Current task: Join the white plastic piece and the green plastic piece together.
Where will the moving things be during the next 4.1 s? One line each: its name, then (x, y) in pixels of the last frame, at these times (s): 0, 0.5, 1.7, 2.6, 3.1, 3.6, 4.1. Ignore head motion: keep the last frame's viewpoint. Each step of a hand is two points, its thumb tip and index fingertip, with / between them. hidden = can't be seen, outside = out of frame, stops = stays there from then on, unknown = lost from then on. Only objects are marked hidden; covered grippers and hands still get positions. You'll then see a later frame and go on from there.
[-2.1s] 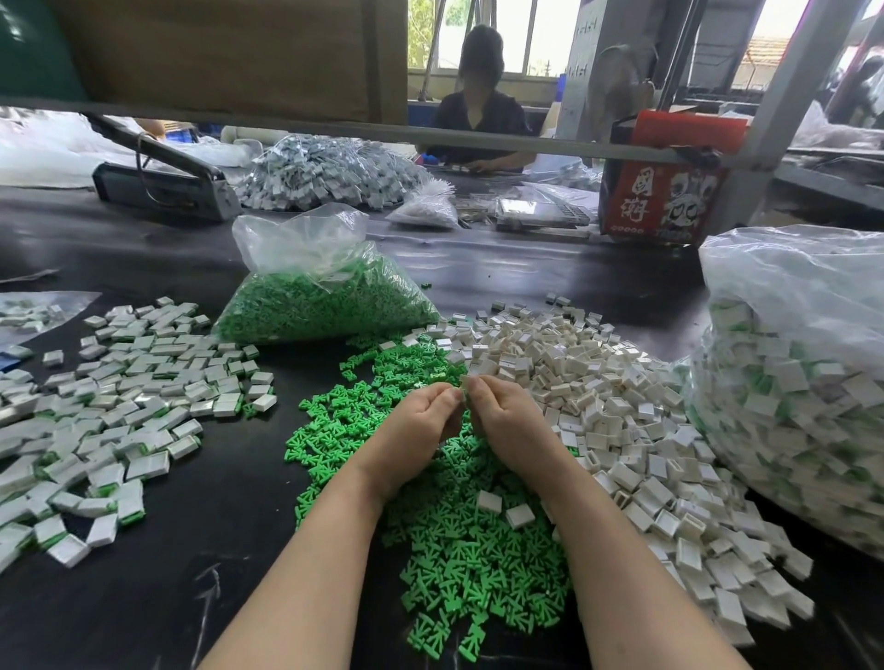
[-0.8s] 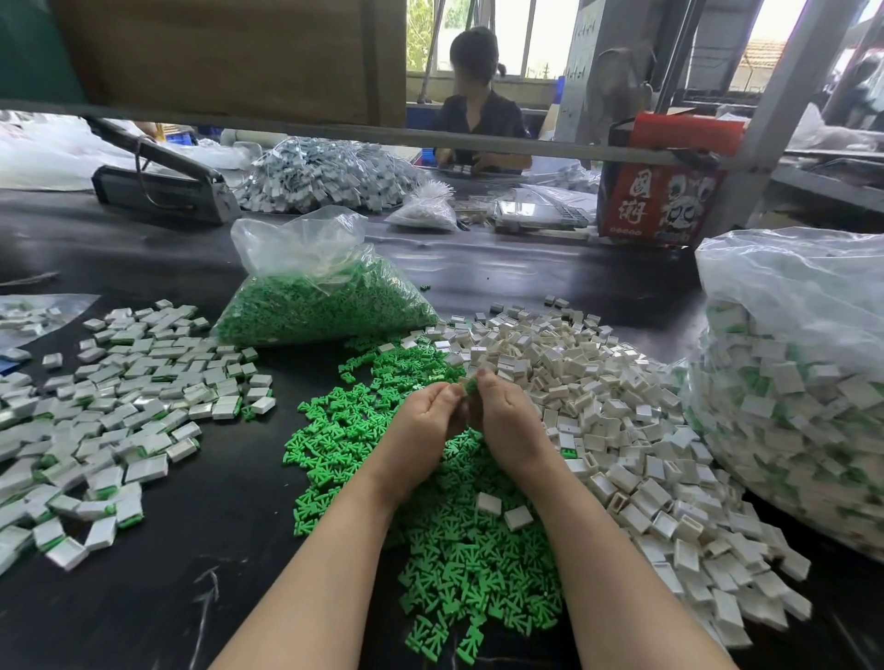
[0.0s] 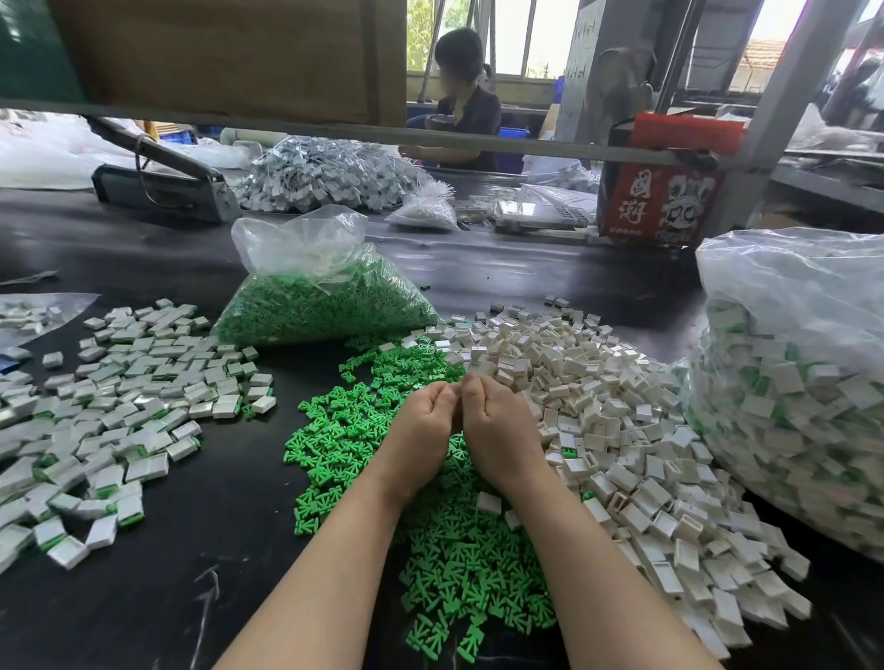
left hand: (459, 386)/(487, 395) (457, 389)/(477, 406) (461, 403)/(467, 429) (460, 397)/(458, 423) (465, 406)/(475, 431) (463, 398)/(474, 423) (458, 399)/(464, 425)
right hand: (468, 374)/(458, 410) (466, 377)/(454, 412) (457, 391)/(458, 422) (460, 399)/(464, 429) (461, 411)/(475, 437) (468, 396)/(469, 422) (464, 396)/(467, 425)

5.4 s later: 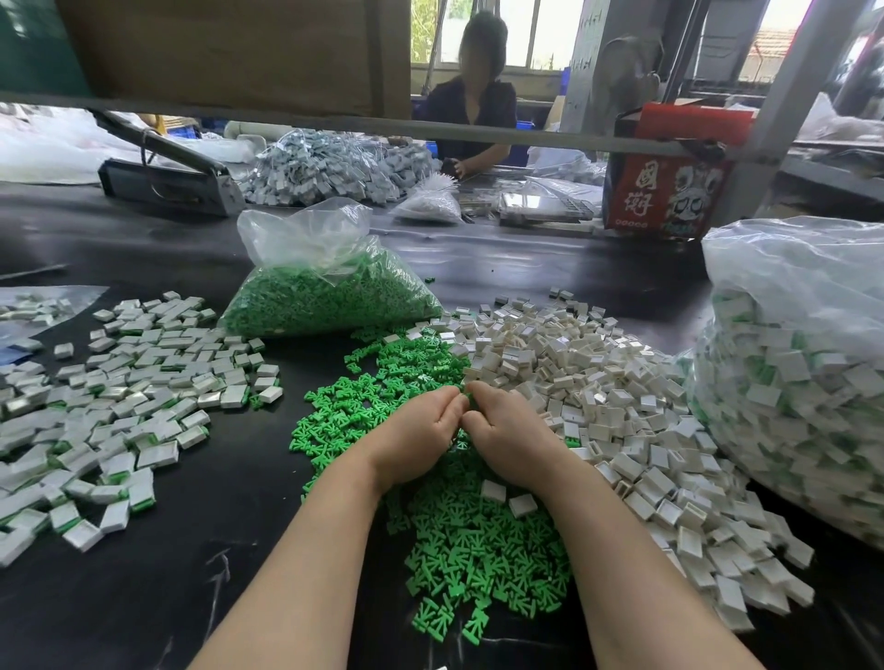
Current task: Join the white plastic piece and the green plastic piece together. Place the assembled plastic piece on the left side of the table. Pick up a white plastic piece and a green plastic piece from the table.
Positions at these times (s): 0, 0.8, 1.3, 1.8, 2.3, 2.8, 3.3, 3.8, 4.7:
small green plastic clip: hidden (464, 382) (468, 367) (470, 363) (468, 374) (469, 366) (469, 375) hidden hidden
left hand: (467, 398)/(474, 421) (465, 386)/(470, 382) (471, 378)/(468, 369) (468, 376)/(464, 382) (476, 391)/(479, 407) (469, 378)/(470, 404) (467, 388)/(465, 411) stops
right hand: (465, 411)/(468, 420) (466, 361)/(437, 367) (472, 367)/(470, 365) (475, 365)/(473, 361) (472, 367)/(467, 383) (475, 361)/(467, 371) (471, 375)/(469, 396) (471, 377)/(474, 408) (467, 392)/(476, 418)

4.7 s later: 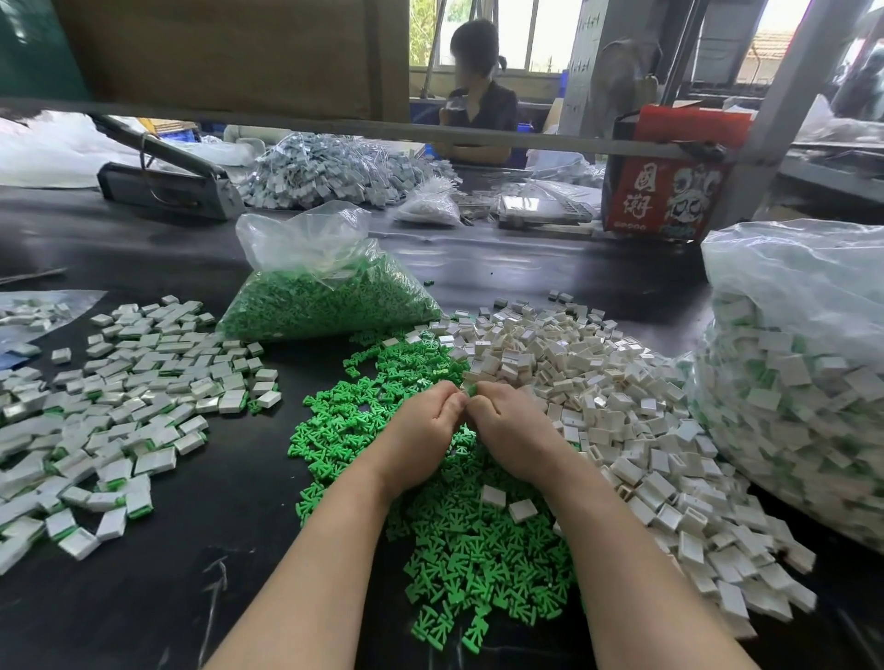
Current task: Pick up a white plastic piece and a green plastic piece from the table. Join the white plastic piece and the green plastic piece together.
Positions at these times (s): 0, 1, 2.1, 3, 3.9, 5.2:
small white plastic piece: hidden hidden hidden (461, 389) (450, 363) (454, 363)
small green plastic clip: hidden hidden hidden (464, 394) (462, 359) (456, 357)
left hand: (462, 394)/(466, 419) (459, 397)/(465, 419) (455, 394)/(447, 409) (456, 386)/(447, 382) (447, 367)/(447, 361) (456, 373)/(456, 371)
right hand: (466, 396)/(475, 422) (464, 401)/(478, 426) (516, 422)/(511, 413) (471, 416)/(463, 385) (472, 365)/(467, 348) (465, 352)/(467, 353)

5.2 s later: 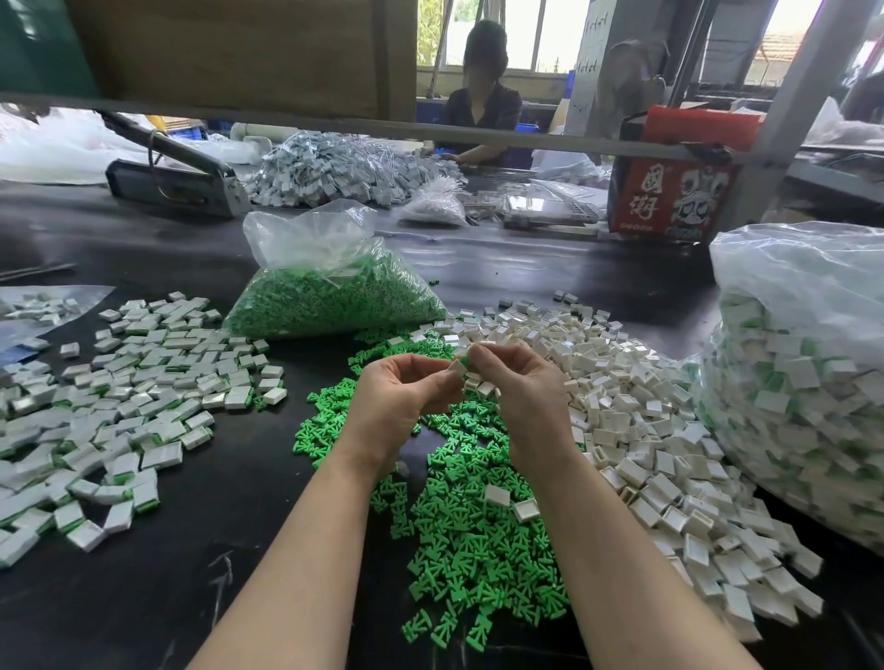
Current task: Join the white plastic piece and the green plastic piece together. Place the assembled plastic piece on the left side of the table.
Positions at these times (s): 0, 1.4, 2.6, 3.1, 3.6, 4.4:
small white plastic piece: (460, 362) (457, 380) (464, 387) stops
small green plastic clip: (461, 356) (460, 362) (467, 376) (468, 385) stops
left hand: (462, 372)/(461, 370) (459, 379)/(462, 407) (459, 381)/(472, 408) (459, 387)/(458, 416) (465, 391)/(457, 423) (465, 393)/(461, 422)
right hand: (471, 351)/(473, 352) (466, 358)/(463, 365) (470, 365)/(469, 397) (472, 382)/(474, 413) stops

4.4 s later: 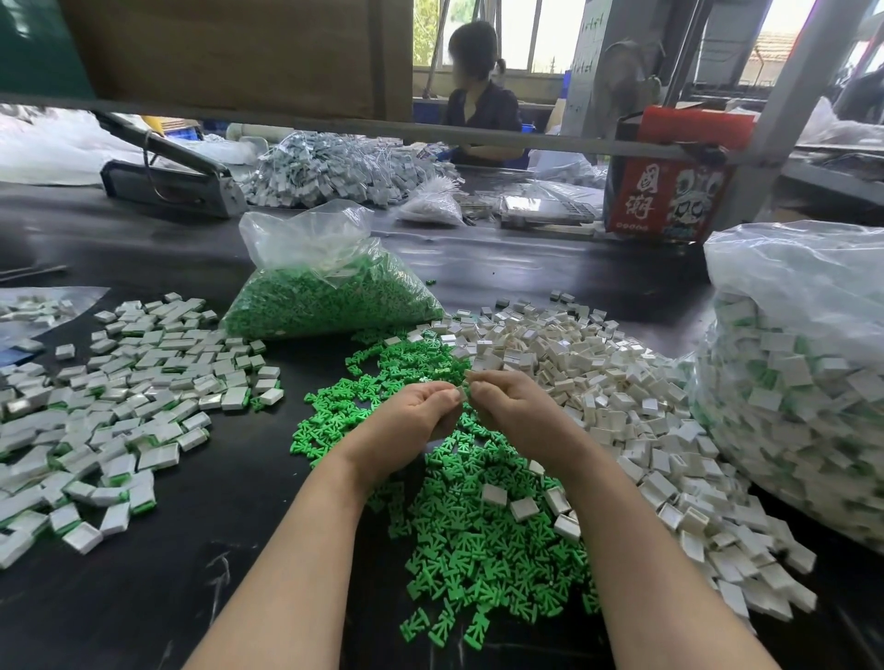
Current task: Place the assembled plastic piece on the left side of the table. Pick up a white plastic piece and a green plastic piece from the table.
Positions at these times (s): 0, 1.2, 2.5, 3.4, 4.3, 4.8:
left hand: (462, 392)/(458, 421) (457, 387)/(464, 406) (465, 401)/(484, 419) (457, 386)/(462, 408) (468, 376)/(482, 412) (456, 395)/(437, 422)
right hand: (469, 386)/(476, 412) (465, 381)/(476, 410) (462, 388)/(468, 429) (462, 377)/(476, 412) (469, 372)/(460, 402) (458, 385)/(476, 415)

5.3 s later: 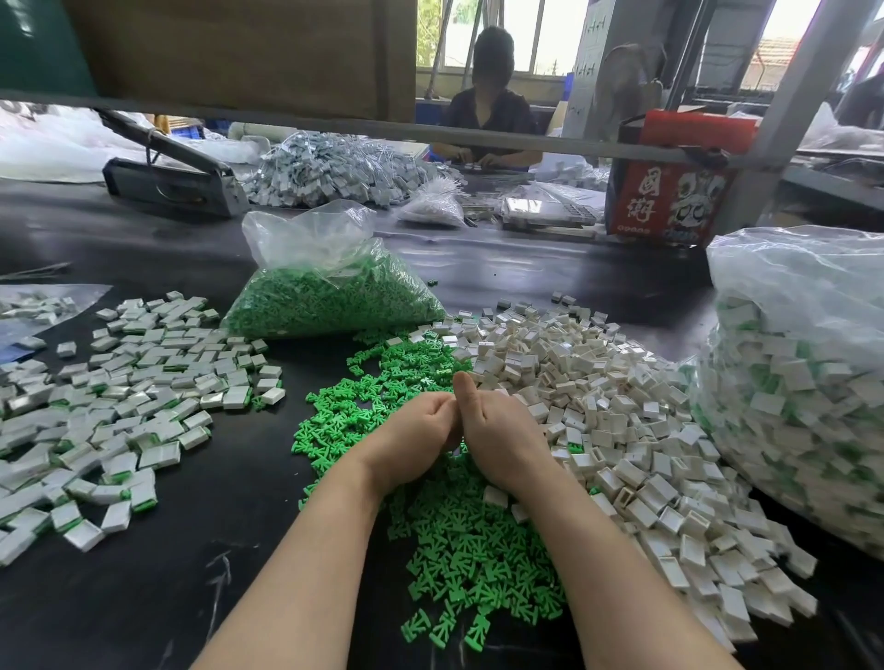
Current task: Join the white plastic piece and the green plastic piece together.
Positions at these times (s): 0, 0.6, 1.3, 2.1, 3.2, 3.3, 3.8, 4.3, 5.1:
left hand: (469, 397)/(471, 434) (464, 390)/(473, 418) (460, 373)/(471, 408) (455, 385)/(471, 404) (454, 394)/(465, 419) (456, 394)/(464, 420) (456, 398)/(467, 416) (448, 367)/(467, 391) (472, 366)/(483, 365)
right hand: (457, 371)/(458, 438) (474, 367)/(469, 409) (488, 361)/(482, 374) (468, 380)/(469, 373) (450, 384)/(455, 417) (451, 387)/(457, 418) (453, 390)/(459, 422) (492, 363)/(465, 394) (481, 339)/(432, 384)

